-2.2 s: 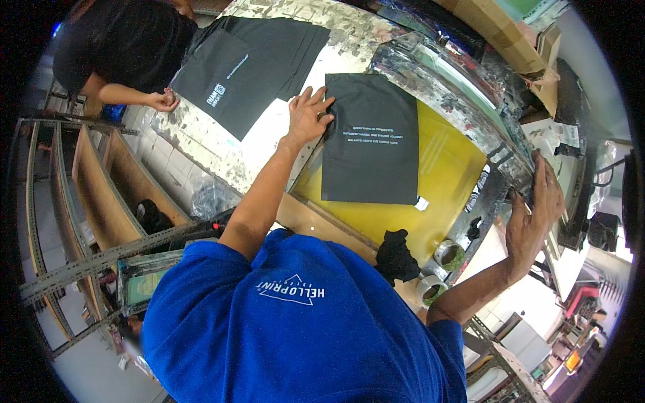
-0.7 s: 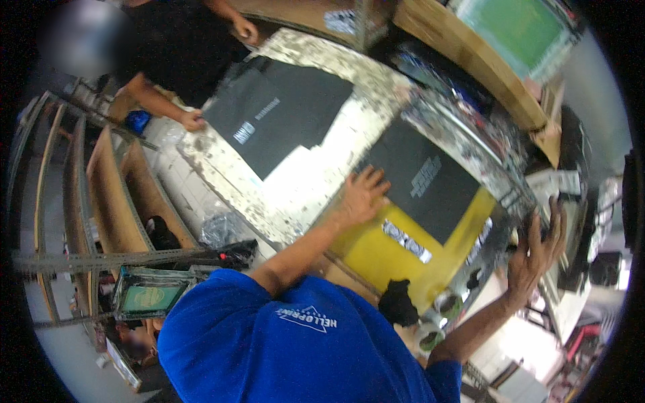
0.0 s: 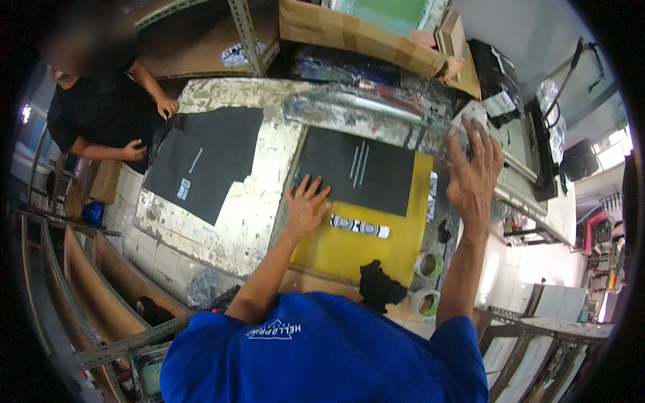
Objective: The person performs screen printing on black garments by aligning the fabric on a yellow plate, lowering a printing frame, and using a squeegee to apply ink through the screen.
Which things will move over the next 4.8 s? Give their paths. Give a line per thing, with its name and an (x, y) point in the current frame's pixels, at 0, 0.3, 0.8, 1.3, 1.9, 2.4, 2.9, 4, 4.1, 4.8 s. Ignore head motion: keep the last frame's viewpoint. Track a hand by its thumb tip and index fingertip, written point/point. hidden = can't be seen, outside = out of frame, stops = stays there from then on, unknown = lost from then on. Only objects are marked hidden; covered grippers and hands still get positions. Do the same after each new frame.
black fabric bag with three lines of white text: (356, 168) (358, 168) (359, 169) (367, 175) (368, 176) (372, 183) stops
printing frame with green screen: (371, 109) (371, 111) (372, 111) (378, 116) (434, 126) stops
right hand: (453, 160)/(441, 134) (450, 158)/(439, 131) (453, 158)/(438, 129) (444, 169)/(447, 141) (415, 213)/(440, 204) (418, 223)/(442, 208) stops

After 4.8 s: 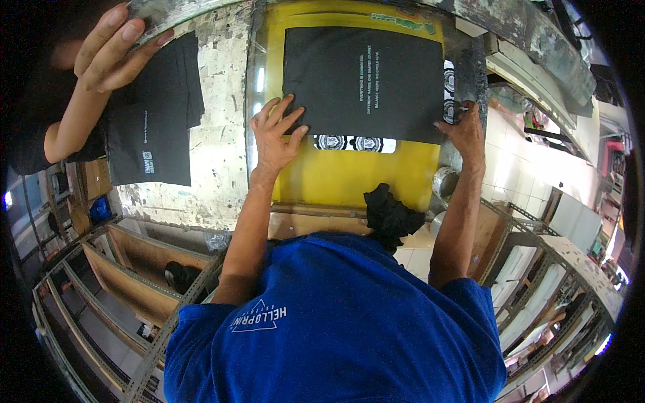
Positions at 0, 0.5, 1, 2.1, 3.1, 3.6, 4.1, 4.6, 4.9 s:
black and white sticker strip with a white end: (355, 144) (355, 144) (355, 144) (355, 144) (355, 144) (355, 144) (355, 143) (350, 144) (345, 153)
left hand: (305, 128)/(302, 111) (304, 130)/(301, 113) (305, 128)/(303, 111) (306, 128)/(302, 110) (307, 126)/(302, 109) (306, 145)/(297, 137) (323, 144)/(312, 143) (318, 140)/(311, 143) (316, 141)/(310, 144)
right hand: (438, 124)/(463, 104) (436, 126)/(464, 107) (436, 125)/(462, 104) (438, 124)/(463, 105) (440, 124)/(464, 103) (444, 133)/(452, 126) (390, 148)/(398, 150) (380, 156)/(385, 156) (373, 172)/(380, 173)

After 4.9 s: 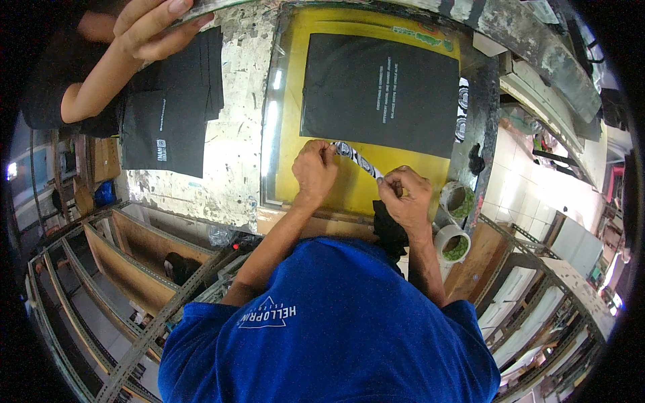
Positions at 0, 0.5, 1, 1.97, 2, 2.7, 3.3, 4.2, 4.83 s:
black and white sticker strip with a white end: (359, 159) (377, 153) stops
left hand: (330, 146)/(325, 149) (340, 146)/(334, 149) (340, 146)/(334, 148) (339, 146)/(334, 149) (339, 146)/(334, 149) (339, 146)/(334, 149) (339, 146)/(332, 148) (352, 158)/(350, 145) (348, 153)/(344, 147)
right hand: (384, 180)/(391, 182) (415, 159)/(415, 163) (412, 158)/(414, 162) (411, 159)/(413, 162) (411, 159)/(413, 163) (411, 159)/(413, 164) (410, 159)/(419, 160) (401, 156)/(424, 157) (400, 157)/(423, 157)

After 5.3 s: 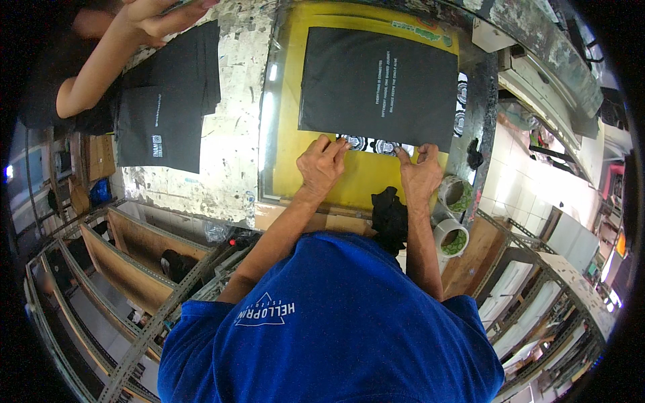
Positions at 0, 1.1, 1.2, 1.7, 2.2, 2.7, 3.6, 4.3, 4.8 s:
left hand: (346, 145)/(342, 141) (316, 129)/(312, 115) (307, 117)/(298, 102) (310, 113)/(300, 94) (309, 113)/(298, 95) (306, 114)/(296, 95) (306, 114)/(299, 97) stops
right hand: (398, 151)/(421, 150) (440, 136)/(449, 132) (462, 121)/(471, 115) (450, 96)/(478, 81) (462, 81)/(464, 71) (483, 97)/(481, 86) (449, 109)/(477, 96) stops

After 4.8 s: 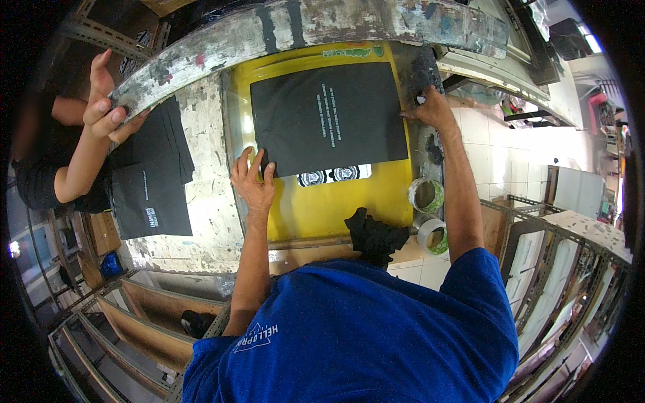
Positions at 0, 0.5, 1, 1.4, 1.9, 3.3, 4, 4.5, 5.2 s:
black and white sticker strip: (420, 100) (420, 100) (420, 100) (420, 100) (419, 99) (420, 104) (411, 106) (406, 108) (406, 108)
left hand: (273, 164)/(263, 151) (273, 165)/(263, 151) (273, 164)/(262, 151) (274, 164)/(262, 151) (319, 128)/(310, 111) (394, 133)/(392, 107) stops
right hand: (402, 115)/(425, 94) (403, 116)/(426, 93) (403, 116)/(426, 94) (403, 116)/(426, 93) (402, 115)/(425, 94) (419, 98)/(426, 91) (415, 103)/(419, 97) (410, 105)/(415, 99) (408, 105)/(417, 99)

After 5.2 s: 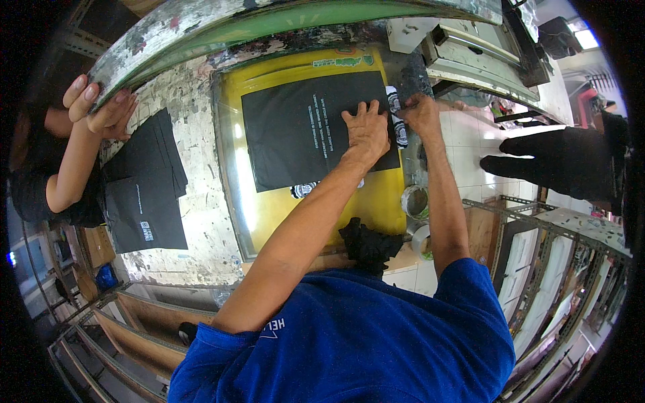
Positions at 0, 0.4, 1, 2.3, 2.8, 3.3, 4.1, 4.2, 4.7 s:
black fabric bag with three lines of white text: (319, 128) (319, 128) (319, 128) (299, 132) (215, 162) (168, 136) (143, 129) stops
printing frame with green screen: (292, 12) (292, 12) (292, 12) (292, 12) (292, 12) (292, 12) (305, 89) (307, 97) (303, 118)
black and white sticker strip: (397, 117) (397, 117) (397, 116) (370, 131) (370, 131) (370, 131) hidden hidden hidden
left hand: (384, 143)/(383, 119) (385, 142)/(382, 120) (385, 143)/(384, 117) (256, 158)/(233, 154) (169, 179)/(164, 170) (118, 146)/(114, 144) (231, 184)/(224, 157) (237, 176)/(225, 157) (274, 202)/(218, 186)
right hand: (399, 113)/(408, 107) (397, 103)/(412, 99) (396, 122)/(423, 109) (382, 147)/(388, 138) (362, 135)/(372, 110) (443, 117)/(416, 72) (428, 140)/(393, 128) (416, 147)/(386, 137) (439, 166)/(448, 156)

